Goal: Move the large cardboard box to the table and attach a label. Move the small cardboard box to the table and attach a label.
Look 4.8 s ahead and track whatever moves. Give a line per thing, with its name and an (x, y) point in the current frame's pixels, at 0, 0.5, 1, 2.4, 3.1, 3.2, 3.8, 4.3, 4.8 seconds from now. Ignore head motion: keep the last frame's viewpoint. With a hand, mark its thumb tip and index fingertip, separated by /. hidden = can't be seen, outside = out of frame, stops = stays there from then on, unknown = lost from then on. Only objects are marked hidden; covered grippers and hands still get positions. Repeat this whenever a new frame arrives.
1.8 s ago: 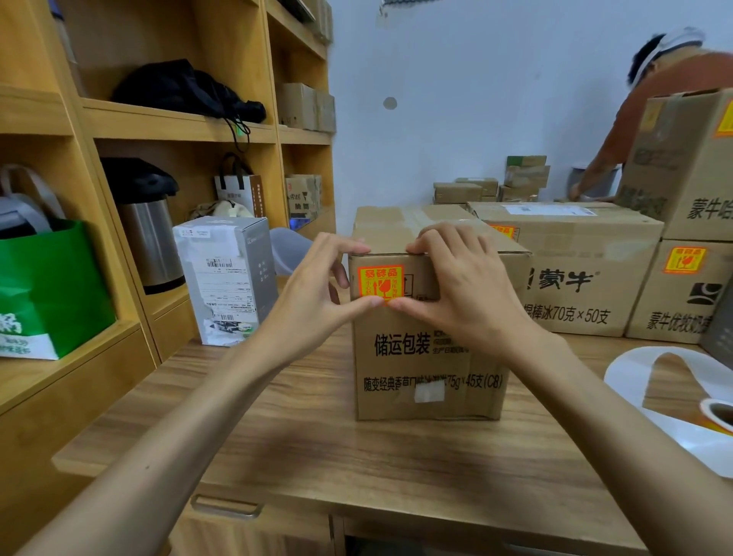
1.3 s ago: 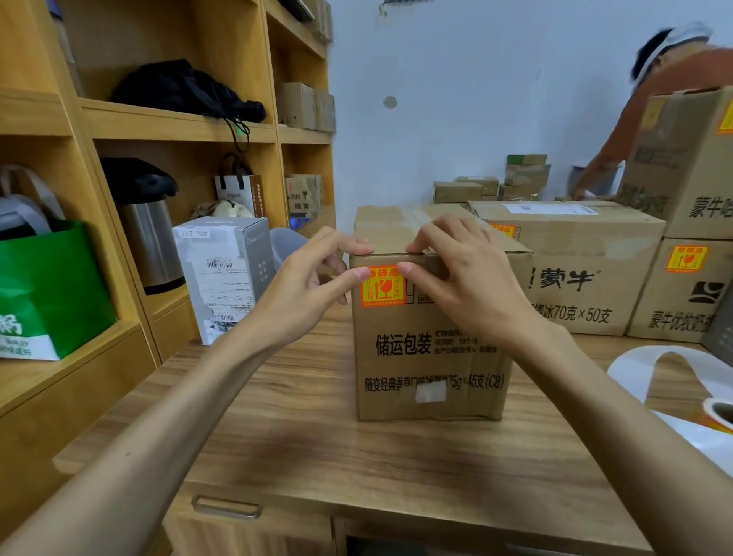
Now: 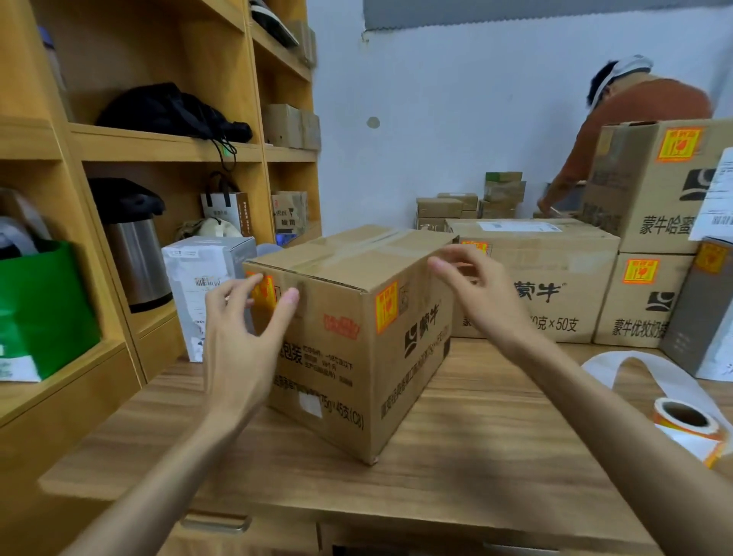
large brown cardboard box: (355, 338) (356, 332) (383, 335) (547, 127) (542, 162) stops
small gray box with torn shipping label: (206, 292) (206, 292) (206, 292) (206, 292) (206, 292) (206, 292) (206, 292) (206, 292) (220, 302)
left hand: (292, 290)/(265, 271) (335, 332)/(270, 280) (306, 325)/(271, 278) (464, 130)/(444, 77) (480, 166)/(458, 131) (479, 169)/(454, 135) (370, 213)/(365, 200) (180, 266)/(170, 248) (191, 273)/(174, 245)
right hand: (431, 260)/(433, 246) (442, 238)/(448, 251) (466, 299)/(475, 278) (630, 153)/(649, 116) (610, 177)/(645, 159) (610, 179)/(647, 164) (471, 216)/(484, 224) (238, 280)/(264, 263) (213, 270)/(247, 236)

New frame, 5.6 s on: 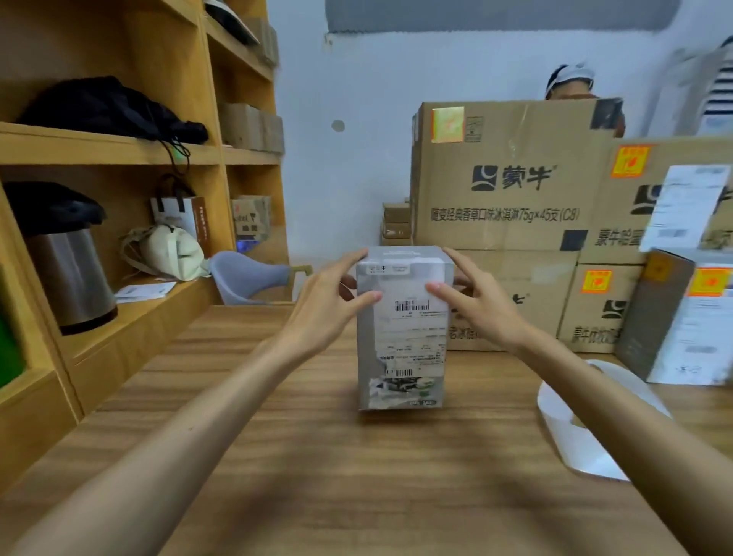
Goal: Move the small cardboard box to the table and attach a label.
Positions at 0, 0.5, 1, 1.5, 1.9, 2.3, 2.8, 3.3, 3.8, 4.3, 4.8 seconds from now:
small gray box with torn shipping label: (402, 328) (463, 347) (454, 344) stops
roll of orange labels with white backing strip: (590, 430) (590, 430) (590, 430) (653, 443) (653, 441) (645, 436) stops
orange fragile label: hidden hidden hidden hidden hidden (632, 453) (632, 453) (632, 453) (627, 461) (632, 466) (631, 468)
left hand: (378, 290)/(365, 246) (446, 316)/(437, 275) (431, 310)/(410, 259) (599, 438)/(589, 417) (617, 442)/(603, 443) (559, 415)/(550, 420) (595, 431)/(613, 387) (595, 433)/(603, 436) (606, 444)/(618, 451) (620, 451)/(644, 459) (621, 453)/(638, 461)
right hand: (426, 283)/(437, 247) (497, 315)/(507, 271) (504, 322)/(507, 295) (615, 417)/(628, 424) (657, 435)/(658, 443) (632, 437)/(639, 438) (636, 442)/(637, 433) (636, 442)/(638, 440) (619, 464)/(630, 464) (626, 456)/(628, 464) (626, 456)/(629, 465)

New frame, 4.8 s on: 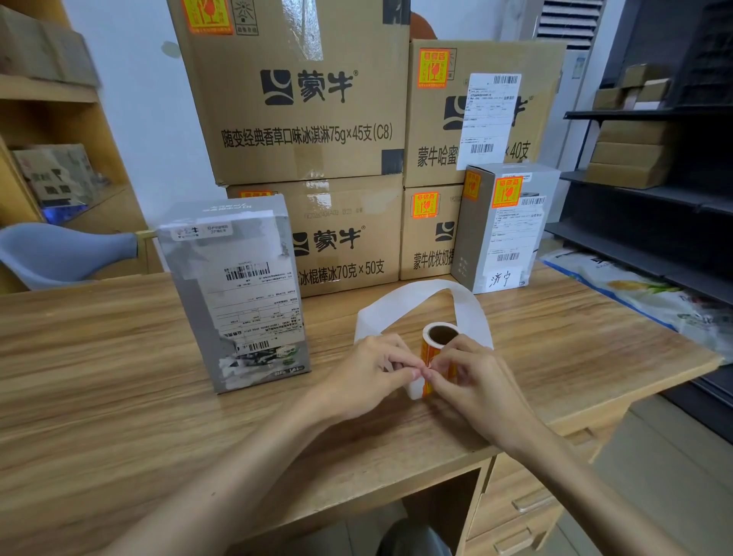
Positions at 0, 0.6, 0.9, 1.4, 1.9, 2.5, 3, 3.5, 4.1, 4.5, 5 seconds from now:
orange fragile label: (429, 379) (428, 378) (425, 372) (452, 376) (469, 349) (364, 336) (290, 342) (188, 271) (189, 257) stops
left hand: (421, 368)/(434, 371) (420, 364)/(428, 367) (406, 355)/(415, 357) (403, 353)/(410, 354) (405, 338)/(407, 318) (357, 329)/(358, 343) (272, 340)/(267, 350) (175, 270)/(170, 271) (177, 247)/(172, 263) (177, 251)/(174, 265) (177, 240)/(166, 200)
right hand: (423, 370)/(430, 376) (426, 368)/(430, 375) (435, 369)/(440, 377) (469, 377)/(469, 382) (489, 356)/(494, 364) (376, 352)/(391, 360) (309, 329)/(314, 334) (208, 262)/(214, 271) (211, 248)/(225, 254) (212, 245)/(228, 252) (205, 238)/(231, 208)

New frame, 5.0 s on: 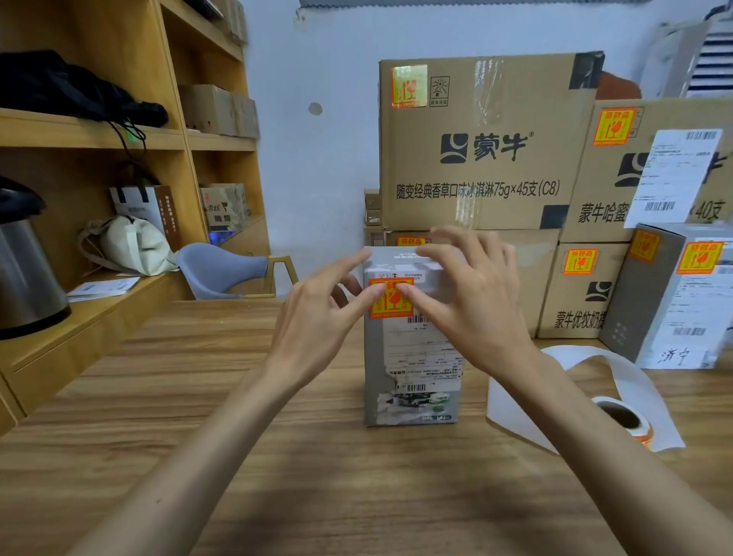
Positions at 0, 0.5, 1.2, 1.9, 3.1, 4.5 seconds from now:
left hand: (383, 284)/(372, 247) (381, 274)/(373, 266) (382, 310)/(371, 264) (387, 313)/(370, 266) (498, 381)/(492, 365) (554, 419)/(546, 425)
right hand: (403, 284)/(421, 257) (411, 276)/(415, 266) (405, 306)/(415, 268) (406, 312)/(416, 268) (548, 366)/(554, 365) (600, 428)/(609, 423)

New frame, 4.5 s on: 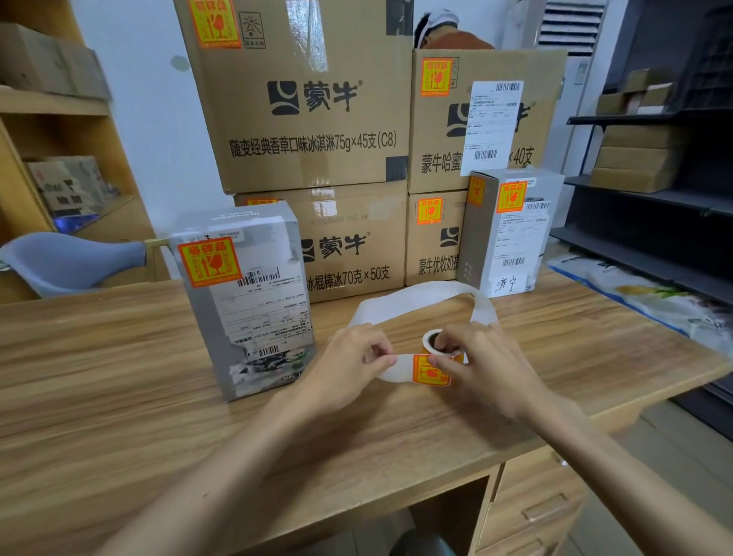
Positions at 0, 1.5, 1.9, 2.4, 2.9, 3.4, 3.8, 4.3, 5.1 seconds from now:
orange fragile label: (432, 369) (426, 384) (427, 381) (428, 379) (428, 380) (428, 379) (427, 379) (430, 379) (429, 385)
left hand: (395, 354)/(390, 361) (415, 375)/(426, 375) (418, 372)/(433, 373) (422, 371)/(432, 373) (420, 370)/(431, 375) (423, 368)/(431, 370) (421, 365)/(427, 373) (427, 368)/(437, 377) (414, 361)/(423, 366)
right hand: (430, 354)/(439, 348) (421, 379)/(432, 385) (424, 375)/(433, 382) (430, 375)/(432, 382) (425, 374)/(430, 383) (431, 372)/(430, 378) (423, 383)/(435, 390) (425, 377)/(429, 385) (430, 379)/(432, 385)

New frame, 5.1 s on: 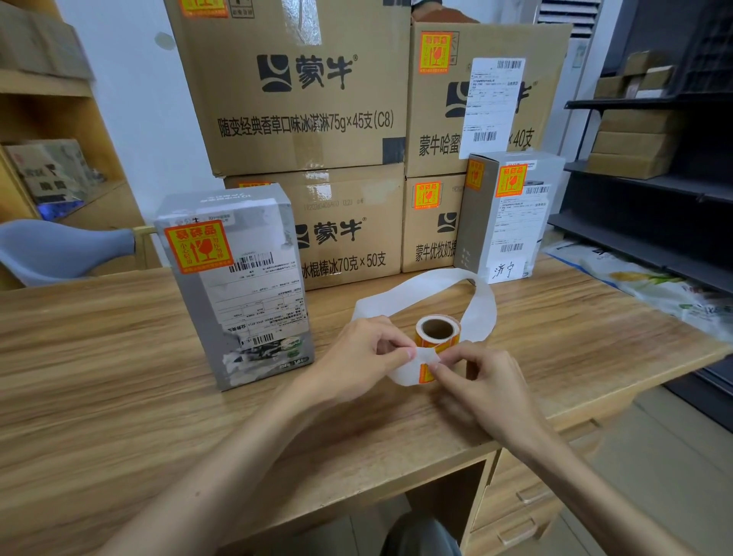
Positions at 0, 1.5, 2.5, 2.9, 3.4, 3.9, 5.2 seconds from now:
small gray box with torn shipping label: (237, 287) (237, 287) (237, 287) (237, 287) (237, 287) (237, 287) (211, 294)
roll of orange labels with white backing strip: (436, 339) (434, 339) (435, 343) (433, 344) (431, 345) (414, 333) (414, 333)
orange fragile label: (427, 371) (436, 358) (420, 356) (388, 348) (358, 325) (341, 327) (246, 298)
left hand: (412, 348)/(421, 353) (437, 345)/(431, 345) (402, 351)/(407, 355) (369, 343)/(372, 349) (338, 332)/(340, 336) (316, 312)/(323, 335) (186, 264)/(180, 229)
right hand: (428, 366)/(431, 372) (442, 344)/(440, 350) (436, 351)/(440, 352) (441, 336)/(443, 343) (419, 340)/(422, 331) (359, 328)/(363, 331) (269, 302)/(269, 303)

